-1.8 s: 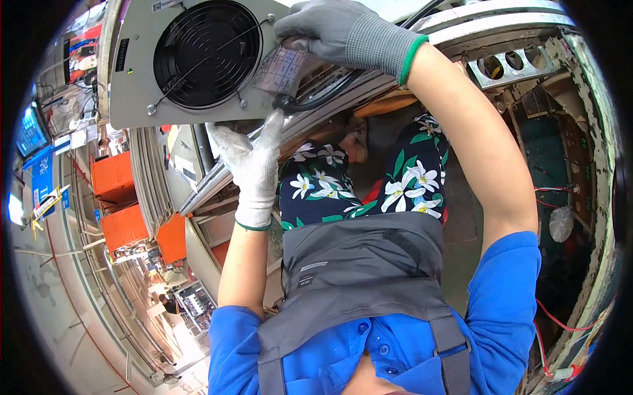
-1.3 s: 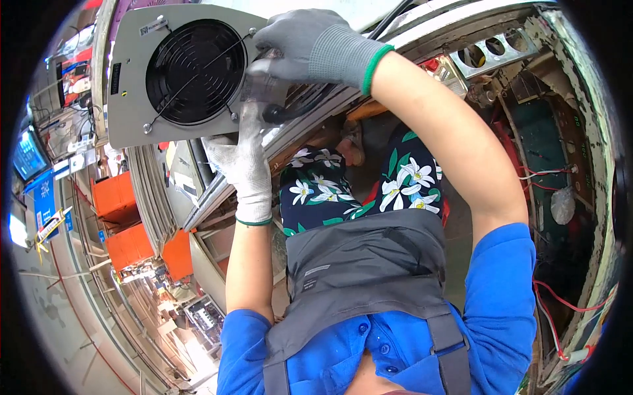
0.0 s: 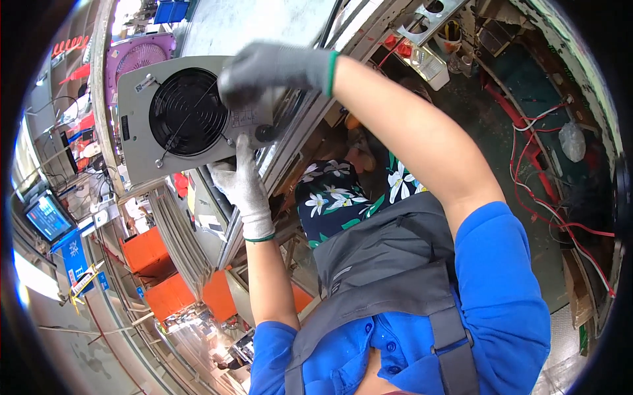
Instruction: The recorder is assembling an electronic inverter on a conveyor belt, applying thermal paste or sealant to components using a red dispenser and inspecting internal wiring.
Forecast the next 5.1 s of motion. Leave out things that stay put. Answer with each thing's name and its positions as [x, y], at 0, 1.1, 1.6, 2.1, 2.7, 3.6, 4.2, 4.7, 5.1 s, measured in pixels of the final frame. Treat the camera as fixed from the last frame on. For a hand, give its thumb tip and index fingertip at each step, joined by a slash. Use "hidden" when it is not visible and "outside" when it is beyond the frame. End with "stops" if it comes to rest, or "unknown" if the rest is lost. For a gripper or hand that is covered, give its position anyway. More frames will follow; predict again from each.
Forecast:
open-frame grey inverter: [198, 117] [211, 87] [182, 79] [183, 92] [180, 94] [190, 98] [190, 105] [193, 79] [171, 100]
transparent printed label: [243, 117] hidden hidden hidden hidden hidden [220, 35] hidden hidden
left hand: [241, 140]/[230, 140] [162, 170]/[164, 159] [155, 134]/[143, 131] [144, 144]/[147, 130] [152, 146]/[151, 136] [149, 175]/[130, 158] [154, 188]/[130, 171] [149, 170]/[127, 152] [153, 153]/[133, 149]
right hand: [224, 76]/[229, 73] [167, 104]/[178, 41] [139, 3]/[150, 5] [149, 39]/[144, 29] [149, 53]/[142, 27] [193, 151]/[196, 90] [265, 84]/[276, 25] [270, 52]/[291, 2] [127, 37]/[155, 15]

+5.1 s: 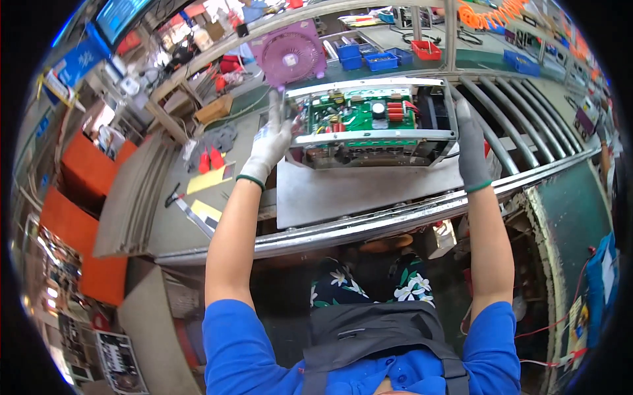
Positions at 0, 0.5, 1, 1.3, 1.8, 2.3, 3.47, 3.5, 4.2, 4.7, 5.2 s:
open-frame grey inverter: [368, 125] [369, 124] [369, 127] [376, 176] [381, 181] [402, 208] [361, 176] [363, 176] [347, 166] stops
red squeeze dispenser bottle: [205, 162] [205, 162] [205, 162] [205, 162] [205, 162] [204, 165] [559, 171] [556, 158] [328, 132] [324, 129] [327, 134]
left hand: [287, 123]/[276, 96] [289, 115]/[282, 99] [293, 136]/[282, 113] [304, 212]/[281, 188] [214, 190]/[207, 183] [204, 173]/[199, 166] [309, 197]/[301, 177] [296, 187]/[285, 168] [304, 198]/[280, 157] [305, 203]/[284, 162] [299, 201]/[280, 160]
right hand: [455, 103]/[445, 101] [436, 94]/[435, 90] [444, 115]/[443, 108] [461, 191]/[471, 175] [474, 184]/[479, 158] [473, 188]/[476, 176] [553, 171]/[538, 161] [559, 158]/[545, 149] [325, 142]/[330, 117] [322, 139]/[328, 117] [323, 142]/[335, 129]

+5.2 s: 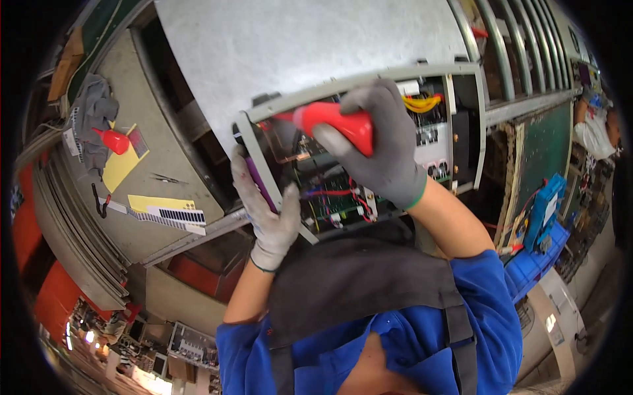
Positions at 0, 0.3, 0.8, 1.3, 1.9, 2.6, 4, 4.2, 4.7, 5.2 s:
red squeeze dispenser bottle: [331, 123] [326, 131] [315, 134] [381, 136] [364, 135] [313, 136] [456, 131] [443, 131] [451, 142] [482, 132]
right hand: [320, 129]/[346, 109] [305, 134]/[326, 111] [299, 135]/[315, 116] [380, 129]/[405, 114] [361, 135]/[385, 119] [310, 138]/[321, 126] [442, 118]/[472, 123] [429, 120]/[459, 123] [431, 130]/[458, 138] [497, 123]/[502, 124]

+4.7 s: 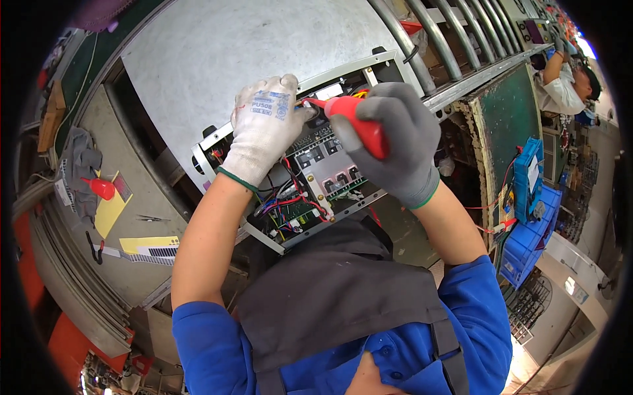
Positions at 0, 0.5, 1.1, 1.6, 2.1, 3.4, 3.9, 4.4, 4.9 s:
open-frame grey inverter: [309, 153] [314, 150] [315, 147] [318, 145] [345, 152] [301, 163] [307, 160] [312, 158] [317, 157]
red squeeze dispenser bottle: [356, 118] [402, 106] [398, 113] [411, 112] [442, 137] [395, 162] [399, 159] [403, 152] [427, 161]
left hand: [308, 111]/[287, 93] [299, 112]/[290, 78] [318, 113]/[295, 77] [319, 115]/[300, 72] [330, 102]/[333, 58] [345, 71]/[337, 64] [348, 71]/[342, 63] [345, 73]/[337, 61] [297, 89]/[290, 53]
right hand: [341, 116]/[363, 113] [415, 92]/[423, 92] [396, 103]/[417, 103] [405, 103]/[427, 103] [469, 140]/[461, 133] [376, 152]/[403, 152] [380, 149]/[411, 151] [390, 141]/[416, 146] [446, 161]/[441, 149]

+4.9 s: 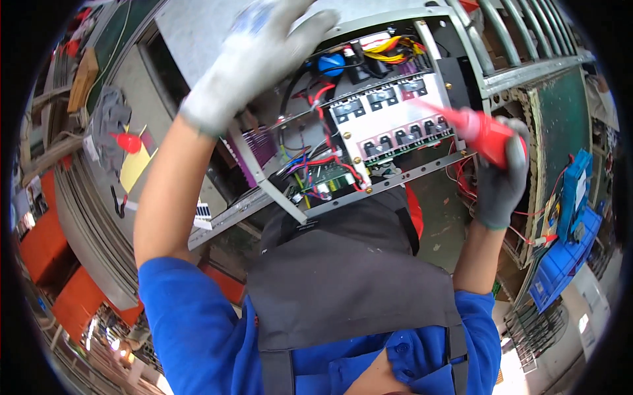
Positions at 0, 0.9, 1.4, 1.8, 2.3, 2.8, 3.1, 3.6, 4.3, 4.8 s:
open-frame grey inverter: [356, 111] [355, 118] [359, 118] [359, 119] [358, 114] [358, 116] [357, 115] [360, 111] [370, 109] [386, 100]
red squeeze dispenser bottle: [487, 136] [361, 224] [416, 225] [396, 215] [406, 218] [430, 218] [425, 221] [461, 215] [508, 141] [497, 134]
left hand: [334, 28]/outside [255, 137]/[256, 101] [270, 154]/[270, 114] [311, 205]/[317, 176] [311, 202]/[314, 179] [327, 197]/[326, 171] [342, 189]/[332, 169] [342, 185]/[332, 173] [345, 189]/[338, 170] [360, 181]/[382, 167]
right hand: [510, 138]/[503, 126] [357, 231]/[375, 219] [416, 227]/[443, 213] [400, 218]/[423, 207] [403, 221]/[429, 210] [430, 219]/[456, 210] [419, 220]/[444, 218] [469, 213]/[492, 206] [522, 148]/[506, 142] [514, 139]/[501, 127]

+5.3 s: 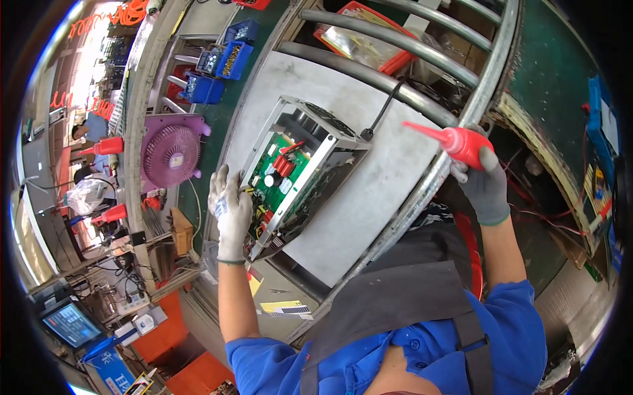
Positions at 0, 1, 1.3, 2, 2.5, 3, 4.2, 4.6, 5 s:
open-frame grey inverter: [297, 178] [292, 171] [292, 169] [288, 168] [290, 173] [295, 172] [281, 187] stops
red squeeze dispenser bottle: [463, 145] [330, 173] [322, 173] [339, 81] [324, 130] [321, 127] [265, 210] [246, 229] [252, 206]
left hand: [241, 194]/[238, 173] [311, 179]/[281, 145] [312, 179]/[281, 145] [269, 159]/[251, 142] [282, 193]/[265, 169] [283, 192]/[266, 173] [280, 244]/[273, 232] [278, 245]/[267, 234] [272, 248]/[269, 240]
right hand: [493, 140]/[468, 127] [315, 178]/[328, 159] [300, 173]/[319, 155] [333, 75]/[346, 64] [330, 153]/[320, 109] [320, 143]/[316, 111] [273, 217]/[258, 194] [256, 235]/[238, 225] [258, 216]/[245, 195]

